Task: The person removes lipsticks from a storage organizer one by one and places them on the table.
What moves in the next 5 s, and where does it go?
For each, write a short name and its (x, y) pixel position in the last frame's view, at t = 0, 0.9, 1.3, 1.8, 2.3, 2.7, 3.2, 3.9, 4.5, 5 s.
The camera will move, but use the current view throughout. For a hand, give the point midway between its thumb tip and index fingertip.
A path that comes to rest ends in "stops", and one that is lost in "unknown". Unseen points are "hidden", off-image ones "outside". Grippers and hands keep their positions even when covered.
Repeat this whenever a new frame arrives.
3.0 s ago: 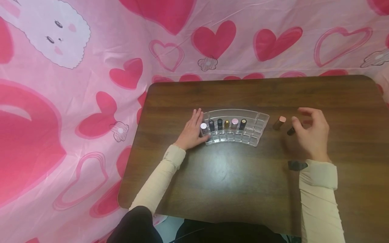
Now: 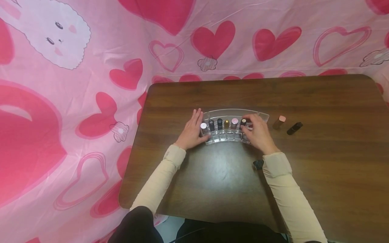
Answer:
black lipstick with gold top: (243, 123) (245, 123) (247, 122) (251, 123) (258, 122) (264, 122) (273, 121) (284, 122) (300, 122) (309, 126)
right hand: (244, 123) (247, 122) (248, 121) (252, 122) (258, 122) (266, 121) (274, 120) (286, 119) (303, 119) (314, 121)

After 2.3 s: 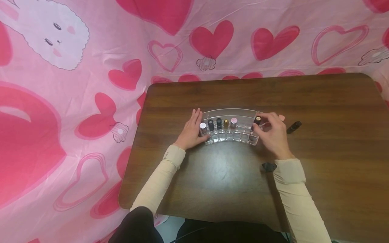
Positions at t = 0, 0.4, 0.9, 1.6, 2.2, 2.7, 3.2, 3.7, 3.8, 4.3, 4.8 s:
black lipstick with gold top: (257, 122) (263, 121) (271, 120) (283, 121) (298, 121) (308, 125) (314, 128) (319, 130) (319, 130) (316, 133) (313, 134)
right hand: (257, 121) (265, 120) (273, 119) (285, 118) (302, 117) (312, 120) (319, 124) (324, 127) (324, 127) (321, 130) (319, 132)

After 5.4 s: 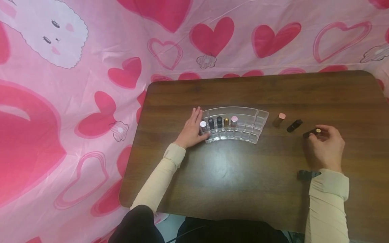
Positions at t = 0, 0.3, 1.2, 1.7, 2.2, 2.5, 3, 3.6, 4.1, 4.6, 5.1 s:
right hand: (318, 130) (318, 130) (327, 120) (324, 115) (292, 117) (273, 119) (251, 123) (239, 122) (235, 121) stops

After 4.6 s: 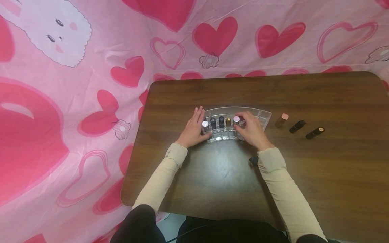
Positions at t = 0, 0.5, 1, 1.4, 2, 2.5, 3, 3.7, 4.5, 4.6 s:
shiny pink lipstick: (236, 121) (236, 121) (237, 121) (237, 121) (238, 120) (238, 120) (239, 118) (242, 119) (249, 120) (249, 120)
right hand: (236, 121) (236, 121) (236, 122) (236, 122) (237, 121) (238, 119) (239, 118) (241, 119) (248, 120) (249, 120)

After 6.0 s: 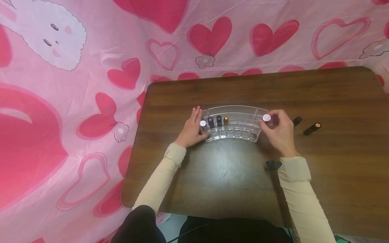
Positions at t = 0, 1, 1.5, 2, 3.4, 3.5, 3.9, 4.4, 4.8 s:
shiny pink lipstick: (264, 120) (289, 119) (305, 119) (322, 120) (344, 129) (345, 129) (345, 130) (340, 132) (337, 134)
right hand: (266, 119) (291, 117) (307, 116) (325, 116) (350, 123) (350, 124) (350, 126) (345, 129) (341, 133)

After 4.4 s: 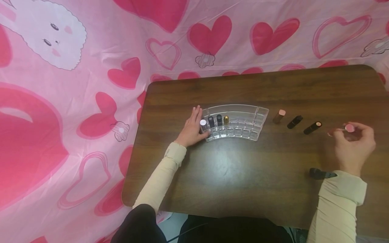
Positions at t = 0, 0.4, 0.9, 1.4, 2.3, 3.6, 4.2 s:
shiny pink lipstick: (341, 130) (338, 133) (335, 135) (334, 136) (334, 135) hidden (332, 135)
right hand: (346, 128) (342, 132) (341, 134) (339, 133) (338, 133) (332, 118) (280, 120)

